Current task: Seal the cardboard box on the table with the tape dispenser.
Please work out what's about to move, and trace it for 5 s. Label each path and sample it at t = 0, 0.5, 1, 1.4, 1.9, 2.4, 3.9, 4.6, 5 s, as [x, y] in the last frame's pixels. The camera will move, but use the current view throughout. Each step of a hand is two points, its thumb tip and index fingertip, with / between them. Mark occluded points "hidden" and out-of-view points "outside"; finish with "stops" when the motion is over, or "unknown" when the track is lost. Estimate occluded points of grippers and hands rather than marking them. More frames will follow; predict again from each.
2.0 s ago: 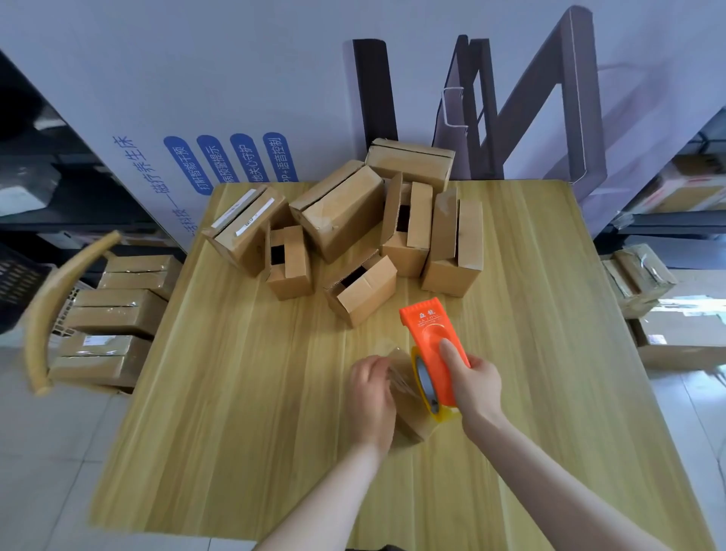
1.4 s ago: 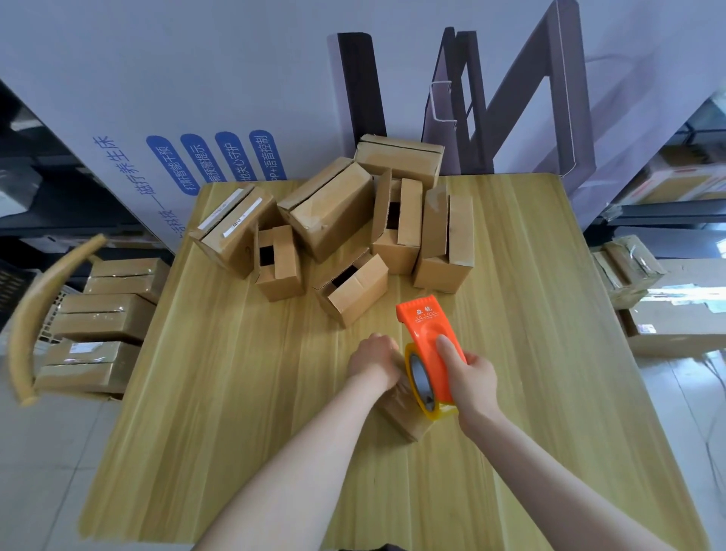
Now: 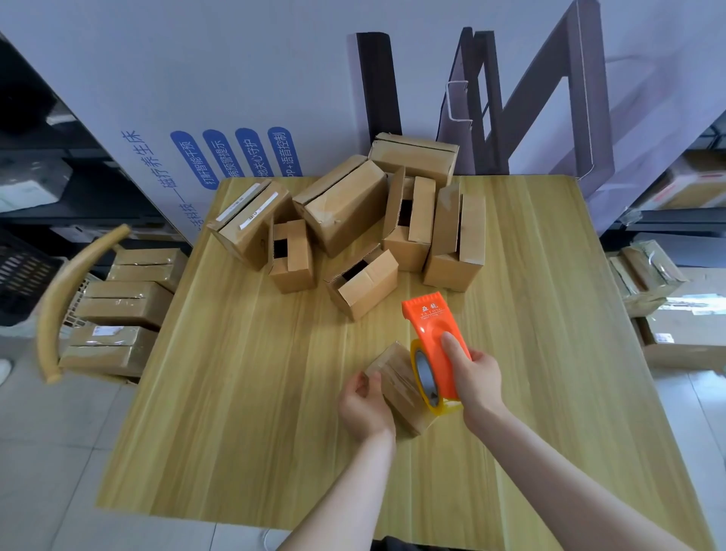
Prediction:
orange tape dispenser: [434, 351] [434, 350] [502, 348] [503, 354] [516, 350] [508, 336] [408, 309] [448, 335] [448, 338]
small taped cardboard box: [400, 390] [402, 390] [412, 392] [410, 403] [413, 388] [427, 392] [236, 303] stops
small brown cardboard box: [363, 282] [363, 282] [363, 282] [363, 282] [363, 282] [363, 282] [361, 277] [378, 361] [384, 381]
left hand: [375, 374]/[368, 376] [368, 370]/[370, 360] [389, 358]/[398, 331] [408, 353]/[400, 354] [398, 372]/[394, 339] [415, 383]/[409, 348] [345, 274]/[341, 246] [383, 385]/[391, 332] [387, 408]/[397, 347]
right hand: [445, 333]/[442, 357] [447, 330]/[446, 356] [515, 330]/[506, 356] [516, 336]/[505, 361] [528, 331]/[519, 355] [519, 315]/[513, 339] [421, 292]/[413, 316] [460, 317]/[455, 342] [457, 318]/[454, 336]

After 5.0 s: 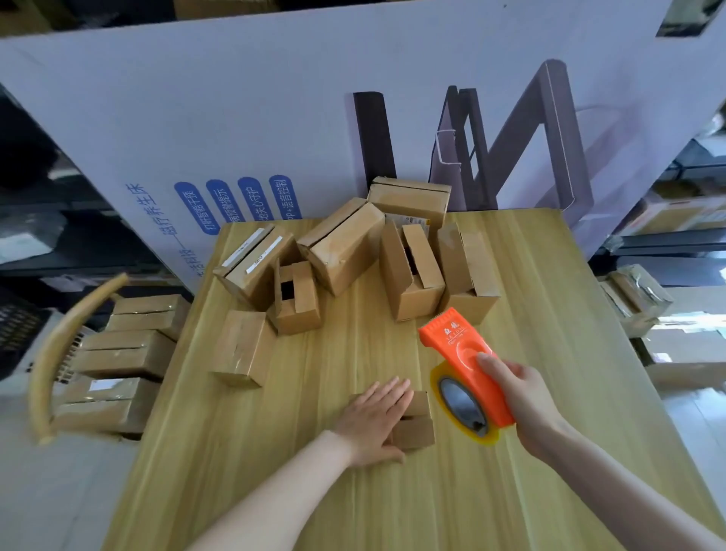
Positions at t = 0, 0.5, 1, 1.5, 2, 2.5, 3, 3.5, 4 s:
orange tape dispenser: [466, 374] [467, 382] [437, 384] [445, 394] [430, 400] [450, 398] [443, 398] [439, 403] [421, 397]
left hand: [407, 450]/[412, 384] [406, 336]/[415, 344] [368, 353]/[371, 354] [291, 394]/[296, 397] [297, 410]/[301, 418] [344, 419]/[340, 416] [355, 413]/[355, 413] [354, 389]/[363, 404] [360, 371]/[362, 369]
right hand: [474, 353]/[472, 371] [474, 373]/[471, 382] [432, 374]/[450, 391] [440, 384]/[457, 390] [422, 393]/[437, 397] [445, 393]/[463, 401] [437, 387]/[451, 395] [432, 394]/[450, 403] [413, 384]/[433, 398]

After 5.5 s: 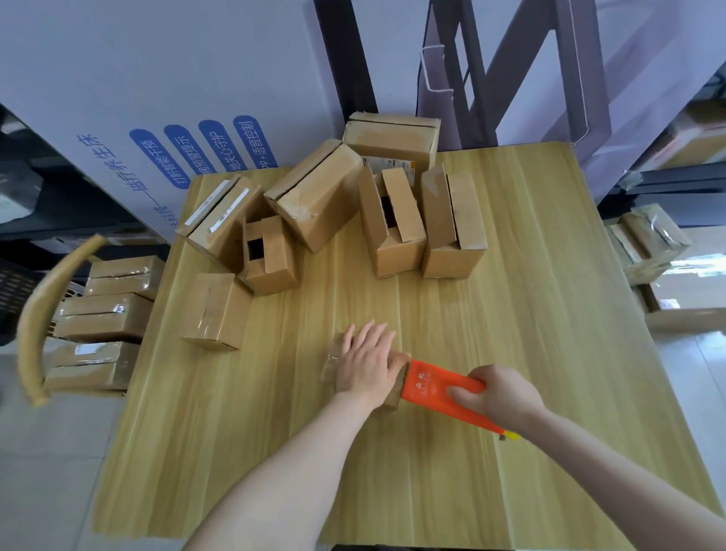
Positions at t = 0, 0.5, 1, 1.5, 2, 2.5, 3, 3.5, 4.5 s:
orange tape dispenser: [451, 396] [481, 411] [443, 390] [431, 385] [467, 352] [440, 365] [438, 353] [428, 343] [398, 349]
small brown cardboard box: [370, 373] [374, 371] [370, 369] [368, 370] [361, 400] [353, 398] stops
left hand: [405, 346]/[393, 330] [398, 342]/[388, 358] [396, 340]/[387, 358] [394, 342]/[389, 358] [361, 339]/[349, 330] [387, 322]/[388, 327] [300, 329]/[304, 317] [312, 349]/[310, 347] [331, 356]/[336, 371]
right hand: [449, 388]/[470, 399] [477, 399]/[502, 408] [438, 369]/[457, 376] [427, 365]/[445, 379] [477, 346]/[478, 361] [452, 364]/[455, 369] [435, 342]/[453, 350] [419, 330]/[446, 336] [391, 335]/[408, 337]

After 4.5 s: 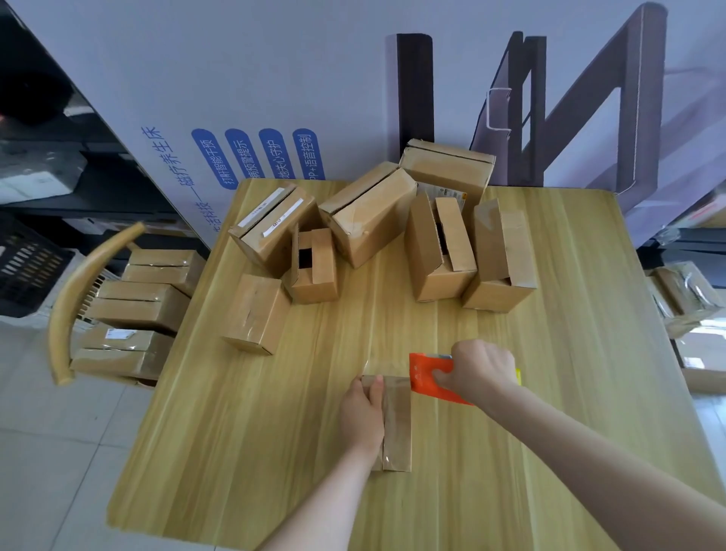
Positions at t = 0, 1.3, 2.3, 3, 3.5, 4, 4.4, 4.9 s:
orange tape dispenser: [447, 378] [431, 351] [430, 359] [431, 360] [431, 360] [429, 363] [476, 352] [527, 378]
small brown cardboard box: [388, 423] [406, 397] [403, 399] [402, 398] [401, 398] [399, 398] [406, 395] [415, 392]
left hand: [375, 376]/[377, 392] [370, 374]/[372, 393] [385, 392]/[368, 369] [374, 364]/[380, 373] [376, 401]/[362, 393] [384, 400]/[369, 399] [376, 402]/[373, 411] [426, 378]/[434, 392]
right hand: [440, 363]/[458, 368] [444, 331]/[438, 359] [439, 350]/[433, 366] [439, 352]/[432, 367] [439, 350]/[434, 368] [434, 353]/[433, 373] [492, 339]/[480, 361] [548, 367]/[534, 393]

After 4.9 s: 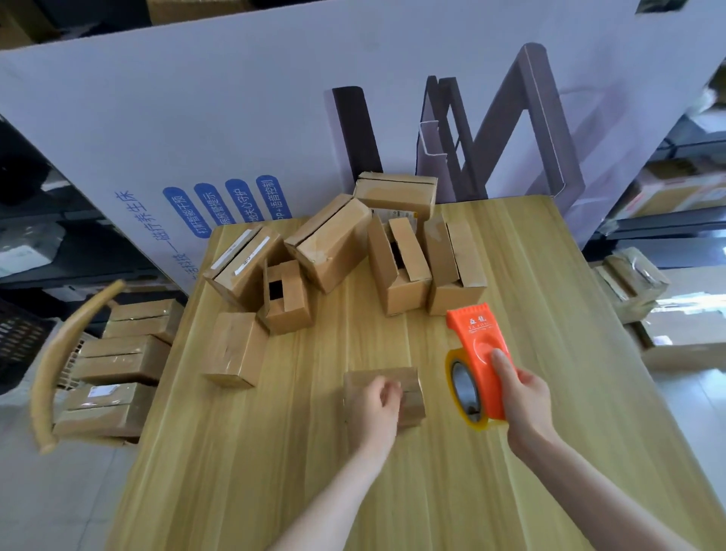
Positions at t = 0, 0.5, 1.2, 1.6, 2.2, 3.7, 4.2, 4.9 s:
orange tape dispenser: [478, 364] [476, 388] [460, 383] [426, 378] [441, 384] [453, 419] [460, 429] [448, 397]
small brown cardboard box: [387, 396] [384, 424] [376, 435] [376, 435] [376, 435] [380, 426] [385, 426] [388, 418]
left hand: [393, 381]/[403, 393] [381, 391]/[354, 385] [405, 350]/[408, 352] [378, 351]/[379, 348] [362, 357]/[372, 347] [371, 370]/[370, 368] [371, 371]/[367, 389] [368, 372]/[371, 393]
right hand: [493, 350]/[486, 376] [486, 376]/[482, 397] [461, 380]/[466, 385] [427, 369]/[449, 383] [440, 372]/[460, 384] [450, 405]/[471, 422] [464, 421]/[479, 434] [436, 378]/[448, 386]

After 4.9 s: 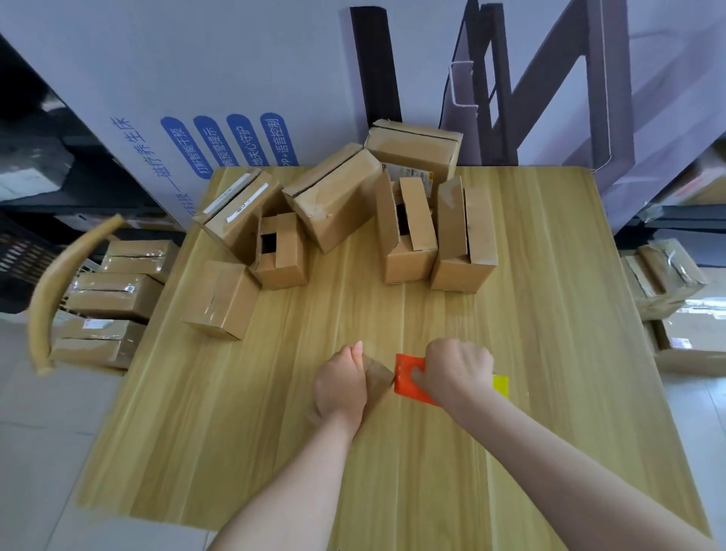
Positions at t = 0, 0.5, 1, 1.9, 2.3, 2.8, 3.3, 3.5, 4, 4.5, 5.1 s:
orange tape dispenser: [433, 381] [419, 357] [430, 351] [421, 338] [420, 338] [422, 341] stops
small brown cardboard box: [368, 392] [367, 396] [382, 383] stops
left hand: [353, 342]/[355, 363] [358, 354]/[348, 360] [350, 355]/[345, 380] [373, 355]/[373, 339] [372, 356]/[376, 332] [361, 385]/[356, 384] [358, 380]/[347, 380] [372, 338]/[361, 319] [374, 336]/[391, 335] [354, 386]/[345, 391] [357, 378]/[353, 404]
right hand: [424, 359]/[435, 369] [415, 339]/[415, 346] [438, 333]/[436, 372] [438, 328]/[426, 358] [435, 329]/[422, 356] [433, 332]/[423, 361] stops

